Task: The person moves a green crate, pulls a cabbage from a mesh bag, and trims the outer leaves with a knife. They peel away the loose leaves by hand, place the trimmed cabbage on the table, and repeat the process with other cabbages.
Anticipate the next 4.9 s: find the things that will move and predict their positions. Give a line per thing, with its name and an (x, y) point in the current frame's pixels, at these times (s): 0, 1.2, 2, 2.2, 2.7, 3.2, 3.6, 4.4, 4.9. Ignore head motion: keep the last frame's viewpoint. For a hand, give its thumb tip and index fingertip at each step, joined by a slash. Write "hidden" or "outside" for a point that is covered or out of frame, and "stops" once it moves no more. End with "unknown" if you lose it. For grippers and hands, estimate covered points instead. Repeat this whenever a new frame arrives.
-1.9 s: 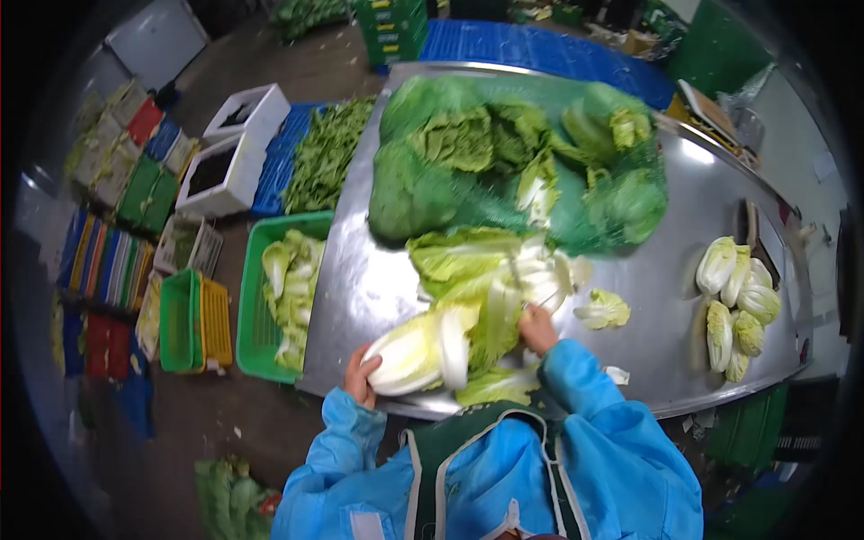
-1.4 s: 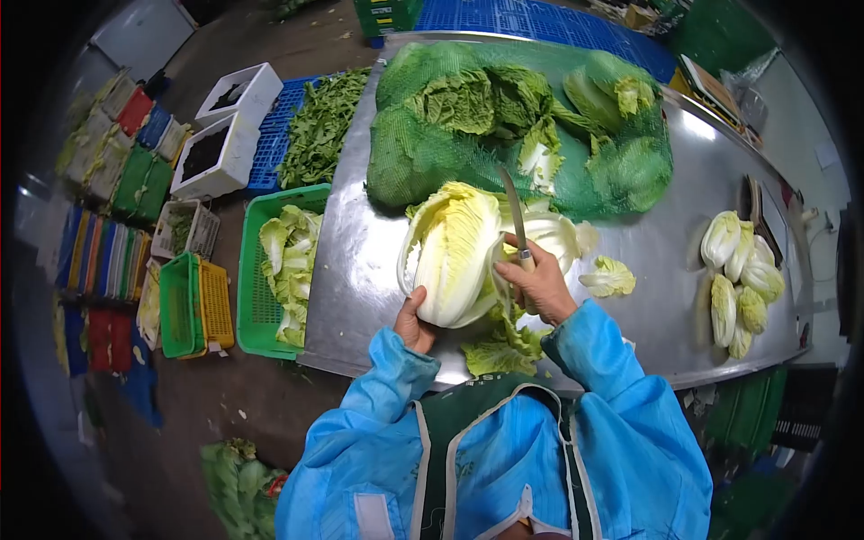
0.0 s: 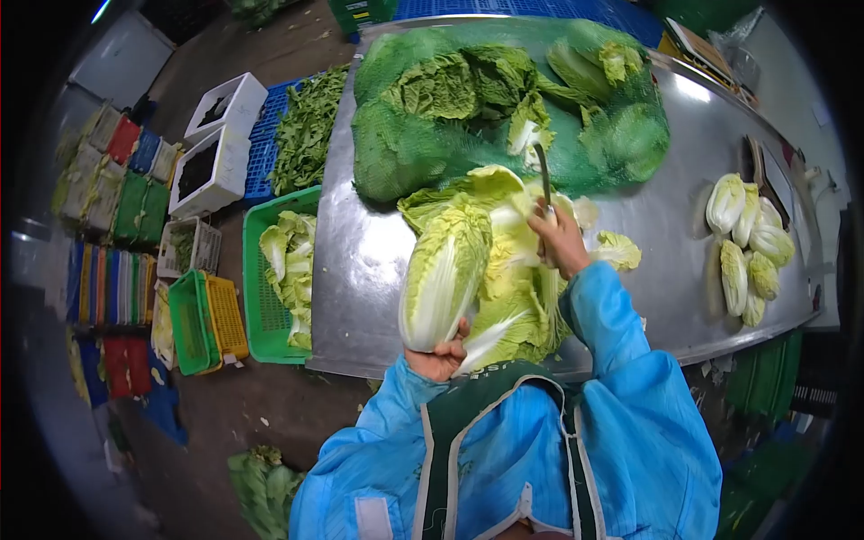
pale napa cabbage: (443, 277) (478, 234) (766, 217) (751, 213) (746, 218) stops
leafy napa cabbage: (502, 81) (502, 81) (502, 81) (502, 81) (502, 81) (498, 79) (498, 82) (524, 264) (540, 279)
curved knife: (544, 182) (577, 257) (596, 142) (597, 120) (598, 77) (559, 57) (533, 45) (602, 245) (594, 256)
pile of loose cabbage leaves: (510, 263) (510, 263) (486, 235) (451, 243) (357, 257) (330, 251) stops
left hand: (421, 311)/(445, 301) (451, 272)/(481, 258) (595, 297)/(596, 259) (550, 296)/(552, 263) (364, 269)/(362, 250) (509, 125)/(499, 113) (500, 87)/(489, 92) (449, 243)/(432, 226) (537, 289)/(503, 245)
right hand: (529, 223)/(529, 210) (571, 265)/(566, 251) (760, 228)/(759, 238) (759, 228)/(766, 236) (589, 100)/(584, 95) (523, 71)/(528, 63) (527, 68)/(528, 55) (585, 293)/(578, 276) (593, 294)/(594, 282)

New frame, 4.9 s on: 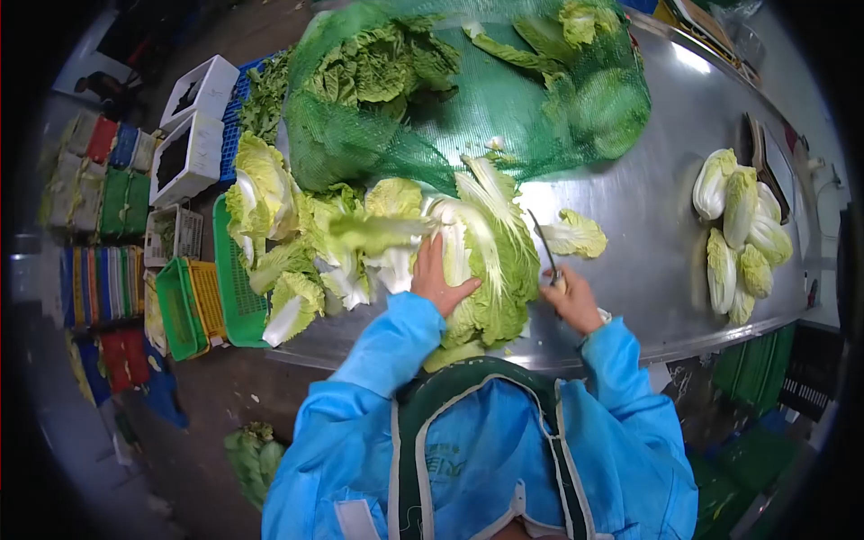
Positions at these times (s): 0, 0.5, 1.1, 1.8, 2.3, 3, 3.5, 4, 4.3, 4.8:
leafy napa cabbage: (483, 270) (490, 270) (483, 255) (438, 268) (402, 263) (367, 247) (349, 239) (315, 247) (317, 253) (315, 269)
curved knife: (544, 247) (537, 257) (511, 242) (469, 218) (434, 204) (385, 186) (383, 194) (359, 203) (365, 209) (377, 206)
left hand: (476, 284)/(439, 236) (492, 306)/(464, 248) (471, 294)/(460, 238) (418, 302)/(407, 255) (379, 284)/(351, 242) (365, 275)/(339, 228) (318, 257)/(352, 228) (278, 275)/(311, 230) (282, 284)/(314, 235) (282, 284)/(314, 237)
right hand: (540, 292)/(544, 277) (538, 268)/(544, 259) (530, 252)/(532, 241) (461, 278)/(476, 225) (503, 253)/(514, 235) (394, 238)/(395, 225) (382, 250)/(389, 230) (374, 262)/(381, 234) (359, 265)/(367, 250) (364, 272)/(369, 257)

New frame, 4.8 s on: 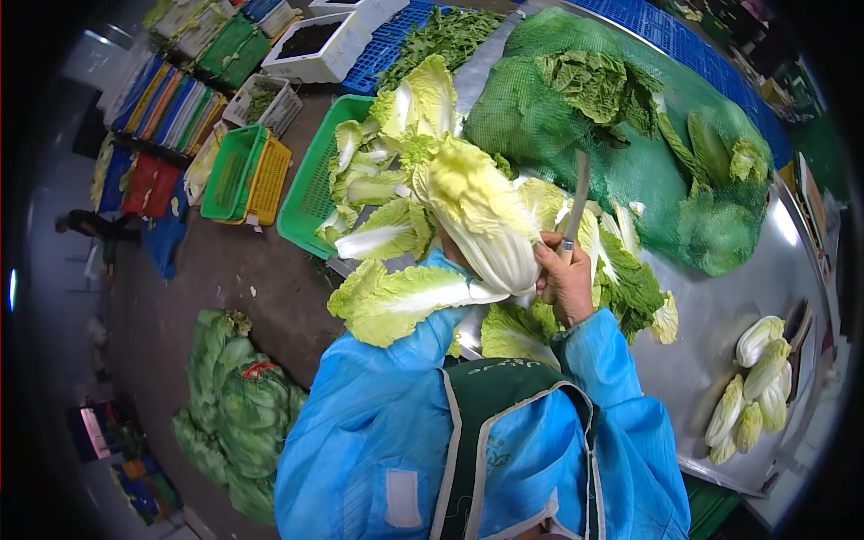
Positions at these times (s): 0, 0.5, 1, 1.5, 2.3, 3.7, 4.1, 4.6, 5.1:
leafy napa cabbage: (479, 216) (496, 221) (539, 194) (534, 252) (538, 229) (588, 250) (627, 193) (790, 352) (781, 376)
curved knife: (576, 202) (564, 222) (646, 213) (633, 250) (608, 305) (687, 244) (711, 388) (685, 425) (734, 292)
pile of loose cabbage leaves: (389, 162) (389, 162) (389, 162) (389, 162) (389, 162) (389, 162) (389, 162) (389, 162) (459, 199)
left hand: (441, 209)/(494, 189) (526, 187)/(526, 175) (432, 171)/(429, 161) (532, 296)/(521, 287) (530, 246)/(542, 239) (609, 275)/(622, 266) (628, 204)/(633, 201) (793, 368)/(793, 344) (580, 298)/(594, 263)
right hand: (535, 248)/(536, 238) (546, 247)/(547, 249) (608, 243)/(605, 229) (578, 276)/(604, 245) (634, 265)/(622, 264) (657, 268)/(650, 263) (713, 373)/(716, 364) (675, 415)/(671, 413) (710, 298)/(706, 293)

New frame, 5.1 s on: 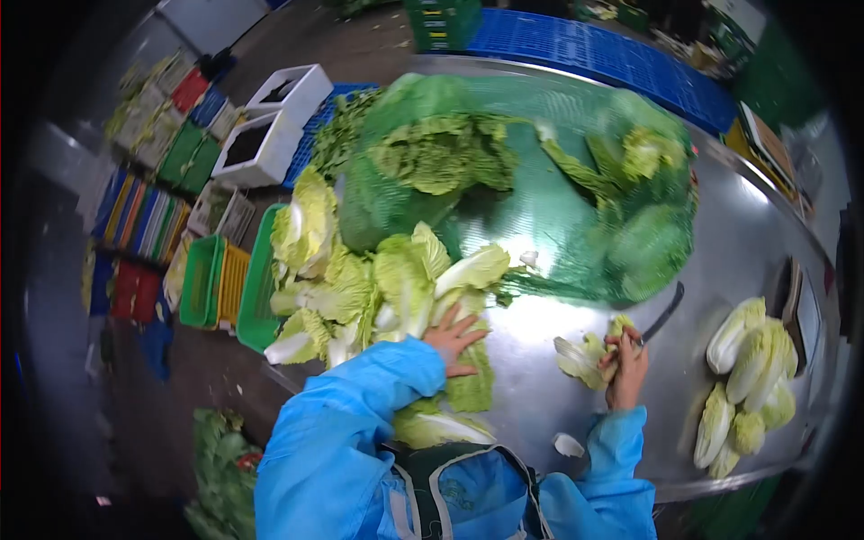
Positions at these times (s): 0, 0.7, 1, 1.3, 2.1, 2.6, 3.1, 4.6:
large napa cabbage: (439, 155) (441, 161) (468, 144) (522, 155) (443, 275) (461, 307) (469, 308) (464, 314)
curved knife: (660, 317) (456, 115) (486, 101) (585, 131) (651, 320) (564, 359) (589, 330) (527, 354)
pile of loose cabbage leaves: (371, 290) (296, 256) stops
left hand: (474, 370)/(484, 332) (338, 230)/(342, 205) (456, 194)/(445, 168) (460, 150)/(445, 144) (397, 287)/(406, 251) (420, 355)/(433, 297) (445, 353)/(460, 300) (424, 353)/(438, 306)
right hand: (625, 336)/(623, 329) (429, 147)/(469, 122) (470, 137)/(478, 124) (559, 159)/(558, 148) (594, 350)/(595, 327) (538, 367)/(566, 350) (562, 330)/(572, 331) (513, 358)/(520, 350)

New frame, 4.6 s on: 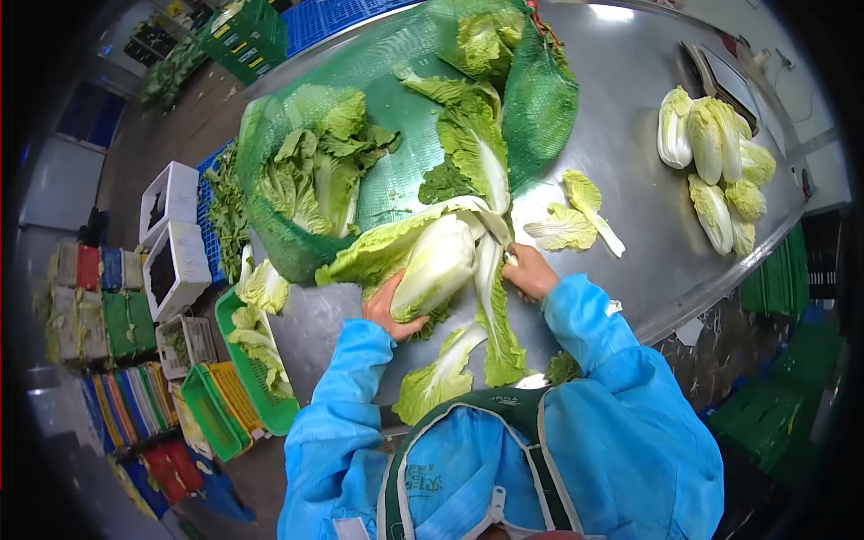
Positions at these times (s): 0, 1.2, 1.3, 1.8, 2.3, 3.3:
large napa cabbage: (432, 266) (387, 315) (393, 322) (347, 302) (328, 311) (354, 340)
curved knife: (509, 256) (427, 251) (445, 256) (465, 273) (380, 289) (381, 282)
left hand: (423, 321)/(404, 272) (385, 426)/(362, 383) (408, 408)/(408, 377) (406, 364)/(401, 331) (355, 361)/(336, 338) (321, 395)/(358, 339)
right hand: (500, 268)/(500, 259) (423, 296)/(433, 274) (434, 305)/(442, 280) (428, 326)/(438, 291) (382, 343)/(388, 327) (388, 320)/(396, 304)

